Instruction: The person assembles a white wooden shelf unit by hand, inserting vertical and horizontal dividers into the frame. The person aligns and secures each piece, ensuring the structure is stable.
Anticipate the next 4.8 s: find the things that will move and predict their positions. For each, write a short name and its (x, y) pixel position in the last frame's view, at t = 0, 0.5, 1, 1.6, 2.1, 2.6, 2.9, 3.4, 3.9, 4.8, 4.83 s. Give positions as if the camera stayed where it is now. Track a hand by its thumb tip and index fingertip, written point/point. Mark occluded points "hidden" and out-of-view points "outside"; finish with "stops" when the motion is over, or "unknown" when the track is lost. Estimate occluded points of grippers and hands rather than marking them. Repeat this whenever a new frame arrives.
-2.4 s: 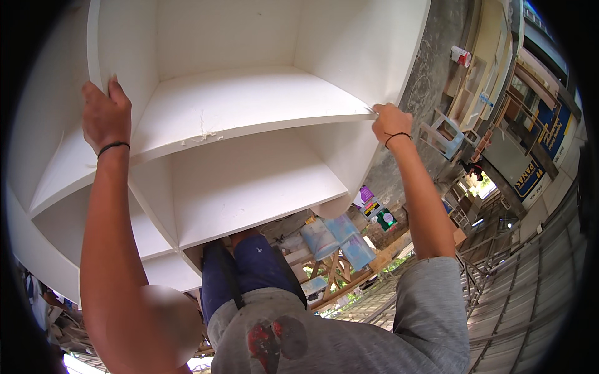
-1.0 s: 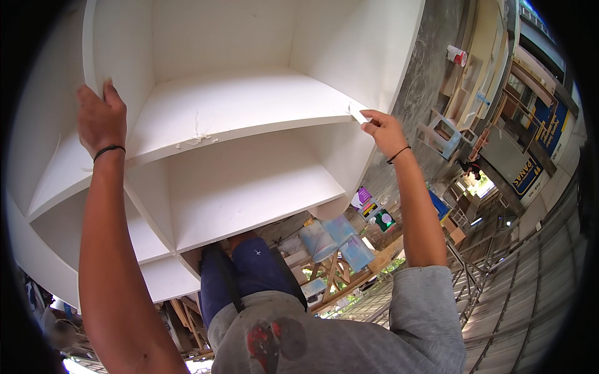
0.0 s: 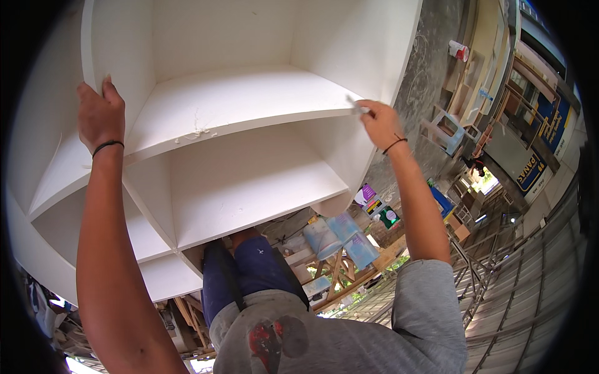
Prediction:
flat metal cutter blade: (357, 107) (368, 107) (360, 106) (325, 103) (290, 102) (395, 160) (375, 149) (376, 143) (364, 142) (406, 153) (408, 147)
left hand: (108, 78)/(92, 90) (109, 78)/(93, 92) (109, 78)/(90, 92) (105, 77)/(87, 93) (110, 74)/(90, 89) (104, 70)/(85, 83) (90, 65)/(71, 77) (149, 40)/(119, 25) (349, 78)/(339, 67) (359, 96)/(357, 92) (359, 97)/(357, 93)
right hand: (368, 115)/(364, 104) (368, 111)/(363, 102) (363, 117)/(358, 106) (307, 111)/(303, 107) (298, 114)/(289, 108) (389, 156)/(396, 155) (369, 150)/(376, 148) (369, 147)/(375, 144) (359, 145)/(358, 140) (402, 157)/(403, 151) (404, 153)/(404, 147)

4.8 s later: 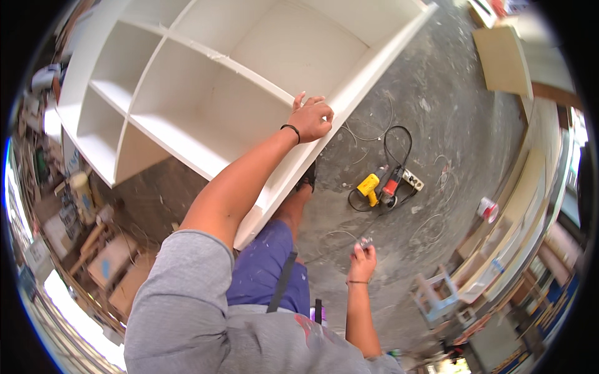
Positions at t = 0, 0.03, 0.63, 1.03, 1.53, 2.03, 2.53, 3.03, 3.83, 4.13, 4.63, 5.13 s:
flat metal cutter blade: (365, 243) (369, 234) (358, 120) (334, 115) (307, 111) (314, 116) (311, 109) (310, 105) (328, 71) (346, 76) (338, 112) (334, 133)
left hand: (326, 123)/(328, 123) (325, 124)/(328, 123) (284, 163)/(277, 167) (277, 158)/(276, 173) (278, 157)/(278, 171) (280, 154)/(279, 170) (281, 150)/(280, 168) (282, 148)/(280, 165) (286, 149)/(282, 164) (240, 123)/(245, 141) (190, 39)/(184, 52) (191, 45)/(186, 61)
right hand: (357, 244)/(362, 239) (360, 237)/(365, 233) (364, 128)/(360, 124) (301, 100)/(298, 101) (319, 111)/(317, 110) (319, 115)/(317, 114) (315, 107)/(316, 106) (311, 105)/(315, 103) (325, 64)/(319, 58) (338, 68)/(333, 69) (339, 111)/(339, 111) (339, 134)/(344, 136)

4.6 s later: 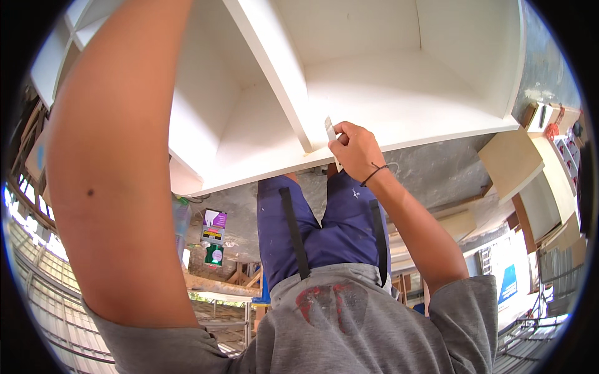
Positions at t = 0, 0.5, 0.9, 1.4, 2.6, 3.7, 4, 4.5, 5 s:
flat metal cutter blade: (332, 138) (314, 145) (313, 158) (320, 155) (318, 155) (322, 154) (312, 139) (309, 136) (317, 144)
right hand: (333, 142)/(334, 135) (317, 155)/(320, 154) (322, 152)/(323, 149) (322, 172)/(326, 166) (318, 165)/(320, 158) (320, 169)/(323, 161) (310, 160)/(312, 151) (318, 159)/(317, 151) (314, 157)/(315, 150)

